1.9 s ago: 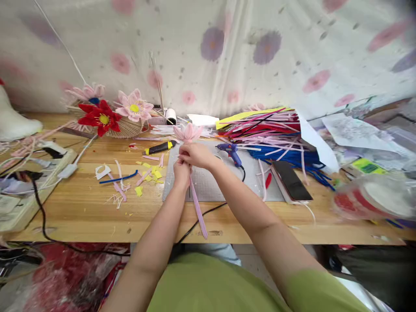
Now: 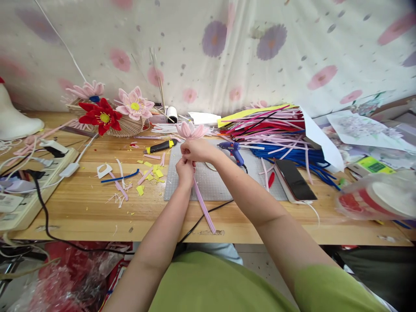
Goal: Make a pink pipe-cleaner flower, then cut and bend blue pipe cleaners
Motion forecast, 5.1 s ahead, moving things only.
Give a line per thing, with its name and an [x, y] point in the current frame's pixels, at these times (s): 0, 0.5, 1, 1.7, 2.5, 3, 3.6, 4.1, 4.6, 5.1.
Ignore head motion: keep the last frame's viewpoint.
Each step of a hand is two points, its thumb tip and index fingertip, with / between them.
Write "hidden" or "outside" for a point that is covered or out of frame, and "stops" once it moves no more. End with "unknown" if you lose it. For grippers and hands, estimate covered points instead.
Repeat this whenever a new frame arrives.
pink pipe-cleaner flower: [190, 137] [191, 141] [195, 145] [193, 139] [191, 144] [197, 146] [189, 142] [189, 142] [190, 142] [195, 140]
left hand: [192, 156]/[193, 161] [192, 153]/[191, 149] [195, 156]/[196, 152] [192, 156]/[193, 161] [192, 156]/[191, 152] [197, 158]/[198, 152] [191, 153]/[193, 158] [190, 153]/[190, 154] [190, 156]/[190, 151] [193, 150]/[193, 151]
right hand: [186, 156]/[185, 157] [194, 151]/[199, 154] [197, 150]/[197, 151] [187, 157]/[185, 155] [194, 151]/[197, 154] [195, 157]/[197, 157] [189, 152]/[190, 153] [192, 151]/[194, 155] [192, 153]/[194, 156] [194, 148]/[194, 149]

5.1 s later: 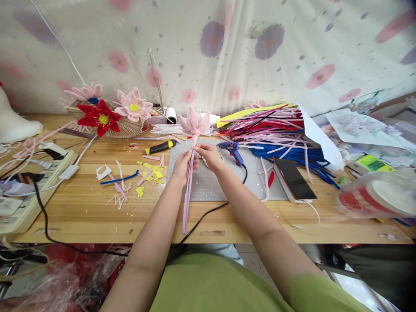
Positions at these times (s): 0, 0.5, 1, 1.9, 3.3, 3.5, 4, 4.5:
pink pipe-cleaner flower: [194, 140] [192, 137] [191, 138] [191, 146] [192, 150] stops
left hand: [192, 150]/[193, 152] [192, 152]/[193, 156] [192, 154]/[190, 153] [187, 162]/[188, 161] [183, 163]/[180, 158] [183, 164]/[179, 158] [181, 165]/[178, 159] [168, 164]/[167, 164]
right hand: [193, 148]/[193, 150] [190, 146]/[191, 149] [190, 146]/[191, 149] [189, 154]/[193, 156] [186, 160]/[184, 162] [184, 162]/[183, 165] [184, 162]/[184, 165] [173, 164]/[175, 162]

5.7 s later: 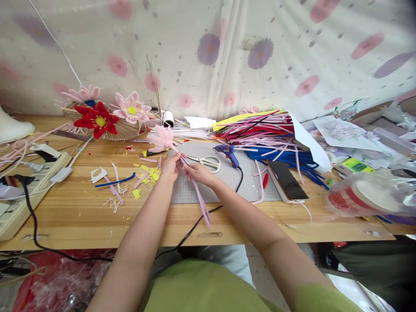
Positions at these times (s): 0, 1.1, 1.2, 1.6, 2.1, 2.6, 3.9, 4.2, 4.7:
pink pipe-cleaner flower: [173, 147] [188, 147] [190, 147] [182, 148] [182, 148] [180, 146] [185, 148] stops
single pink pipe cleaner: hidden hidden hidden hidden hidden [258, 119] [218, 171] [212, 172] [203, 185]
left hand: [181, 154]/[182, 154] [191, 158]/[192, 157] [192, 158]/[194, 157] [182, 155]/[185, 156] [182, 155]/[183, 156] [184, 155]/[186, 153] [185, 162]/[188, 156] stops
right hand: [183, 166]/[185, 174] [263, 154]/[263, 160] [264, 150]/[267, 156] [255, 134]/[255, 135] [246, 142]/[245, 141] [246, 123]/[244, 123] [194, 160]/[193, 161] [202, 161]/[200, 157] [224, 157]/[232, 155]

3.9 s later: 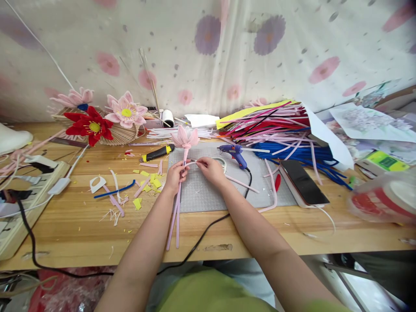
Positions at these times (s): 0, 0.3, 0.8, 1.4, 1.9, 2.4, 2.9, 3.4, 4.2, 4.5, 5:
pink pipe-cleaner flower: [186, 152] [181, 152] [183, 153] [180, 152] [172, 144] [178, 146] [176, 145] [176, 147] stops
blue hot glue gun: [235, 153] [235, 153] [234, 152] [225, 142] [241, 133] [204, 153] [211, 151] [202, 155] [199, 157] stops
single pink pipe cleaner: [224, 176] [217, 178] [208, 193] stops
left hand: [187, 167]/[190, 160] [187, 166]/[188, 159] [186, 164]/[188, 159] [182, 163]/[179, 161] [174, 156]/[171, 154] [178, 157]/[181, 153] [178, 157]/[179, 150] [181, 157]/[181, 151] [181, 159]/[176, 151] stops
right hand: [197, 164]/[195, 164] [205, 165]/[203, 159] [230, 158]/[238, 155] [217, 150]/[219, 152] [233, 139]/[235, 141] [198, 160]/[201, 159] [204, 156]/[206, 160] [197, 162]/[200, 163] [195, 164]/[197, 163] stops

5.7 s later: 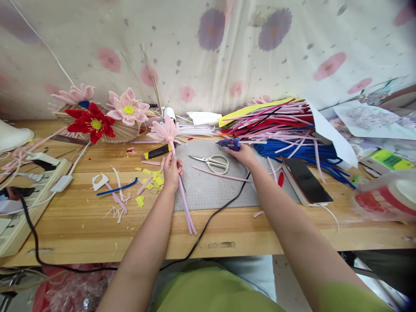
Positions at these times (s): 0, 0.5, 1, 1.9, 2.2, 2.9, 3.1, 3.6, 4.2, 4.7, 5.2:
pink pipe-cleaner flower: [172, 146] [175, 146] [182, 147] [181, 147] [182, 146] [182, 147] [183, 147] [181, 148] [182, 149] [182, 149] [175, 142]
single pink pipe cleaner: [224, 176] [241, 182] [218, 168] [220, 168] [220, 168] [220, 168] [219, 168] [223, 171] [222, 174] [222, 172] [165, 176]
left hand: [178, 155]/[175, 148] [181, 156]/[179, 149] [185, 157]/[183, 150] [186, 158]/[185, 152] [187, 159]/[185, 153] [187, 159]/[186, 153] [183, 155]/[186, 153] [181, 156]/[184, 153] [182, 158]/[184, 152] [185, 154]/[186, 154] [182, 147]/[183, 148]
right hand: [226, 149]/[232, 149] [207, 170]/[209, 168] [195, 154]/[197, 157] [187, 154]/[192, 156] [186, 155]/[191, 157] [187, 156]/[192, 158] [187, 156]/[193, 159] [185, 158]/[190, 160] [186, 160]/[190, 163] [187, 147]/[186, 149] [185, 156]/[189, 151]

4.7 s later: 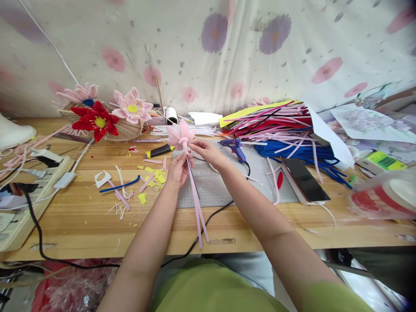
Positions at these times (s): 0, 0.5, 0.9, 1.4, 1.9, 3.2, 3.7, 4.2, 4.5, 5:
pink pipe-cleaner flower: [185, 147] [179, 140] [177, 134] [180, 129] [178, 128] [179, 142] [179, 143] [179, 143] [172, 145] [170, 149]
single pink pipe cleaner: [224, 169] [169, 173] [165, 165] [168, 181] [168, 179] [167, 187] [170, 186] [171, 186] [173, 187] [180, 202]
left hand: [187, 152]/[189, 152] [185, 145]/[186, 146] [185, 139]/[185, 142] [186, 136]/[186, 140] [189, 135]/[186, 136] [190, 153]/[188, 155] [189, 153]/[188, 155] [190, 152]/[187, 157] [186, 145]/[187, 155] [187, 146]/[187, 155]
right hand: [190, 145]/[189, 147] [188, 154]/[192, 150] [188, 146]/[190, 149] [189, 147]/[194, 147] [192, 147]/[195, 146] [190, 151]/[184, 152] [189, 152]/[183, 152] [189, 154]/[183, 153] [189, 154]/[183, 155] [186, 166]/[182, 166]

